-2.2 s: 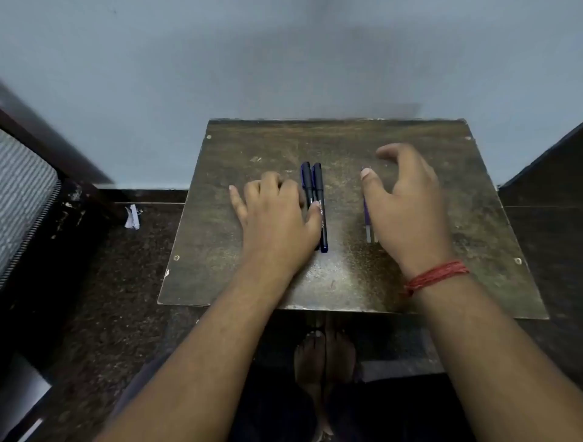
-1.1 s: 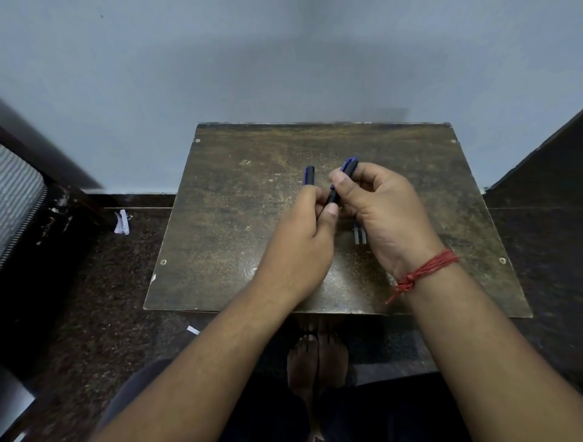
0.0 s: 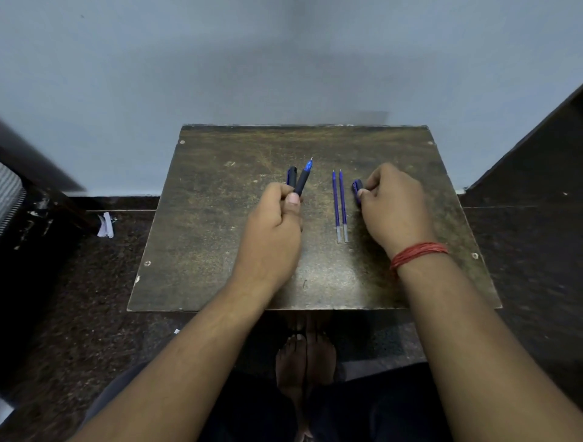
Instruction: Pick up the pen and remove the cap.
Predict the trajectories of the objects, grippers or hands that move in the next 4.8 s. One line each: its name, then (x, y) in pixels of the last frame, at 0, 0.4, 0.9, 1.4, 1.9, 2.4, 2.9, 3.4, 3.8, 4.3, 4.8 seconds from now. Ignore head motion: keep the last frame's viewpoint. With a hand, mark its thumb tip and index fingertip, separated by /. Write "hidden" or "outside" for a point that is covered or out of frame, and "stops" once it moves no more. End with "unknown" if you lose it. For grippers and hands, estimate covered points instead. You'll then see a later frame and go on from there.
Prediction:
black pen barrel: (297, 192) (297, 192) (307, 196) stops
black pen grip with blue tip: (305, 174) (305, 176) (319, 177) (322, 175) (318, 175) (317, 176) (319, 173) stops
left hand: (293, 193)/(303, 207) (292, 193)/(304, 205) (304, 195)/(313, 206) (305, 189)/(312, 206) (300, 187)/(317, 206) (300, 187)/(312, 206) (299, 189)/(309, 206) stops
right hand: (363, 188)/(367, 188) (366, 172)/(372, 179) (312, 172)/(317, 181) (319, 169)/(319, 171) (325, 159)/(323, 165) (321, 161)/(327, 171) (315, 168)/(317, 170) (320, 175)/(314, 169) (320, 175)/(316, 167) (321, 177)/(317, 170) (317, 175)/(320, 169)

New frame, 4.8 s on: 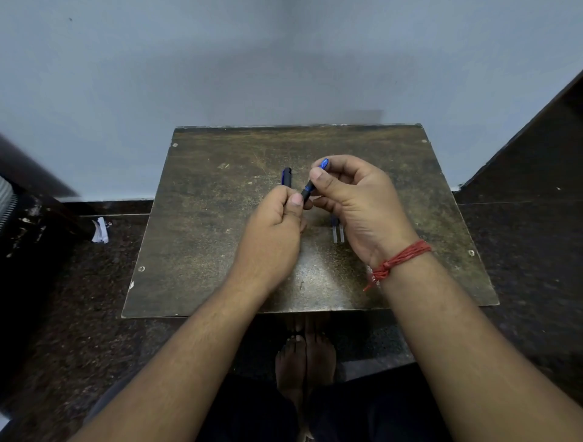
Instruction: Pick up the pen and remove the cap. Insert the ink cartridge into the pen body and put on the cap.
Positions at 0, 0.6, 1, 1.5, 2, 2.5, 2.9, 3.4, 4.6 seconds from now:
black pen grip with blue tip: (317, 174) (321, 174) (320, 170) (341, 157) (378, 167) (367, 186) hidden hidden (366, 196)
blue ink cartridge: hidden hidden hidden (318, 184) (316, 179) (318, 180) (318, 180) (313, 172) (378, 187)
right hand: (311, 176)/(314, 170) (319, 176)/(317, 155) (317, 172)/(317, 163) (343, 153)/(343, 148) (372, 167)/(375, 167) (366, 181)/(369, 182) (372, 162)/(375, 170) (301, 175)/(303, 191) (379, 178)/(381, 181)

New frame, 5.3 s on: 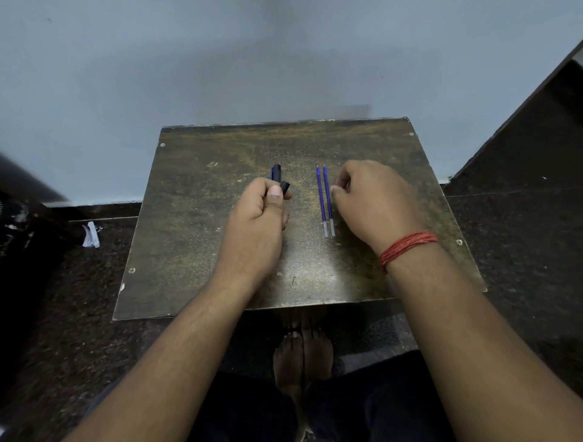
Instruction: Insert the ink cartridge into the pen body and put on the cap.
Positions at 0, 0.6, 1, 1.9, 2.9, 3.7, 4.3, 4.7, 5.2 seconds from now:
black pen barrel: (283, 189) (284, 186) (279, 184) (285, 186) (295, 194) (292, 191) (279, 202) (277, 200) (285, 195)
black pen grip with blue tip: (356, 190) (356, 190) (356, 190) (356, 190) (356, 190) (356, 190) (356, 190) (353, 183) (332, 161)
blue ink cartridge: (329, 200) (323, 195) (309, 178) (346, 153) (337, 149) (305, 167) (294, 170) (290, 170) (297, 172)
left hand: (275, 184)/(293, 198) (274, 182)/(290, 199) (269, 180)/(288, 194) (276, 183)/(297, 191) (286, 190)/(305, 201) (285, 188)/(300, 207) (275, 189)/(296, 193) (273, 188)/(294, 192) (278, 191)/(297, 196)
right hand: (336, 180)/(339, 185) (335, 198)/(340, 205) (315, 191)/(327, 201) (337, 147)/(340, 163) (322, 155)/(320, 167) (296, 166)/(297, 183) (367, 148)/(362, 152) (355, 179)/(359, 179) (331, 159)/(326, 158)

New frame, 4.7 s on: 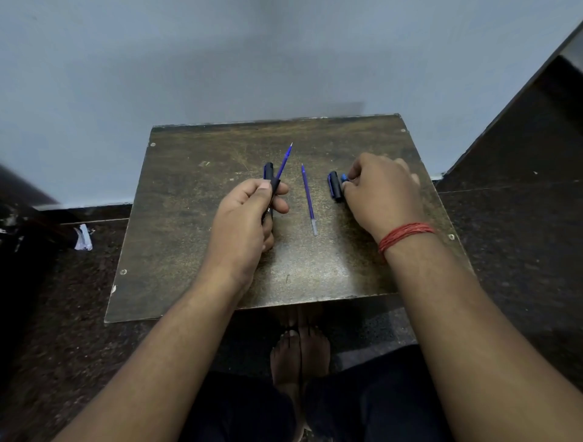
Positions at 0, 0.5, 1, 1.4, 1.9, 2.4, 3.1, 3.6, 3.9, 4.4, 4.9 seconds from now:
black pen barrel: (270, 198) (277, 193) (290, 197) (289, 195) (277, 213) (277, 216) stops
black pen grip with blue tip: (345, 180) (324, 157) (334, 146) (307, 163) (297, 171) (297, 171) (298, 176) stops
blue ink cartridge: (281, 168) (288, 170) (303, 179) (295, 184) hidden hidden hidden hidden hidden hidden hidden
left hand: (265, 186)/(286, 190) (270, 189)/(289, 194) (282, 191)/(301, 205) (280, 189)/(301, 201) (278, 193)/(297, 203) (278, 194)/(300, 203) (282, 194)/(303, 203) stops
right hand: (348, 176)/(351, 176) (322, 156)/(317, 155) (334, 144)/(331, 141) (312, 166)/(303, 158) (294, 172)/(294, 173) (300, 166)/(299, 163) (298, 156)/(308, 168) (301, 154)/(302, 162) (295, 160)/(304, 169) stops

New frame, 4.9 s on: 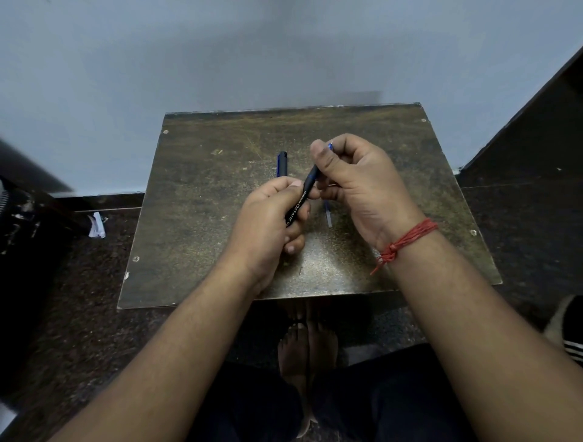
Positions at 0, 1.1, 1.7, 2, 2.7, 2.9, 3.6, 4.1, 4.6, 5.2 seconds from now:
black pen barrel: (295, 207) (293, 208) (303, 200) (307, 191) (283, 184) (284, 183) (299, 206) (301, 207) (301, 197) (297, 180)
black pen cap with blue clip: hidden hidden hidden hidden (349, 169) (344, 172) (356, 130) (337, 139) (319, 145) (304, 138)
black pen grip with blue tip: (318, 165) (314, 168) (317, 166) (318, 165) (293, 150) (294, 149) (319, 162) hidden hidden hidden
left hand: (299, 184)/(317, 195) (298, 184)/(313, 194) (303, 176)/(317, 199) (306, 175)/(321, 198) (276, 171)/(300, 188) (278, 173)/(302, 189) (301, 191)/(320, 199) (304, 191)/(325, 202) (297, 178)/(314, 196) (287, 169)/(309, 192)
right hand: (311, 147)/(320, 162) (318, 145)/(312, 156) (317, 148)/(318, 159) (320, 146)/(319, 156) (344, 168)/(351, 163) (344, 170)/(349, 161) (355, 132)/(353, 119) (337, 143)/(330, 124) (317, 151)/(309, 147) (294, 157)/(293, 155)

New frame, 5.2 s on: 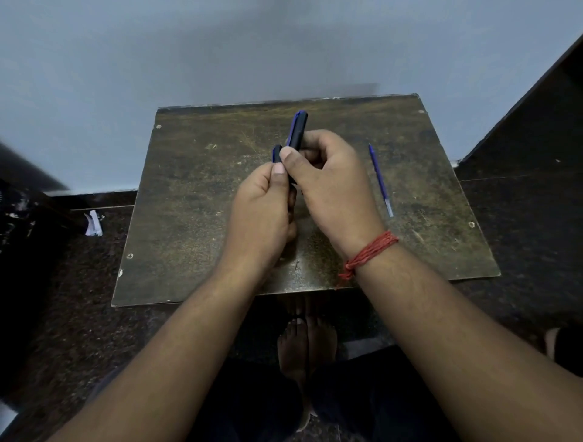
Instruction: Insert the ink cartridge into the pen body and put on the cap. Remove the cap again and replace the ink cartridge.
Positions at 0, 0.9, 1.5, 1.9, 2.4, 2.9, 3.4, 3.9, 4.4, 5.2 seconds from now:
black pen barrel: (291, 173) (356, 163) hidden hidden hidden hidden hidden hidden hidden hidden
black pen cap with blue clip: (297, 129) (351, 151) hidden hidden hidden hidden hidden hidden hidden (351, 142)
black pen with blue tip: hidden (277, 194) (277, 194) (276, 191) (271, 185) (289, 173) (298, 177) (299, 171) (300, 172) (265, 187)
black pen cap with blue clip: (277, 154) (277, 154) (277, 154) (276, 159) (290, 158) (323, 134) (315, 147) (316, 147) (331, 139) (328, 169)
left hand: (280, 162)/(303, 185) (259, 163)/(267, 168) (273, 180)/(274, 180) (283, 193)/(273, 184) (275, 184)/(270, 177) (286, 176)/(285, 165) (298, 181)/(301, 181) (303, 169)/(311, 176) (308, 166)/(313, 168) (266, 167)/(284, 170)
right hand: (287, 149)/(287, 148) (352, 153)/(364, 150) (326, 143)/(334, 138) (324, 147)/(330, 143) (322, 148)/(324, 149) (317, 132)/(315, 157) (303, 147)/(305, 163) (308, 145)/(304, 159) (326, 131)/(318, 140) (319, 167)/(334, 166)

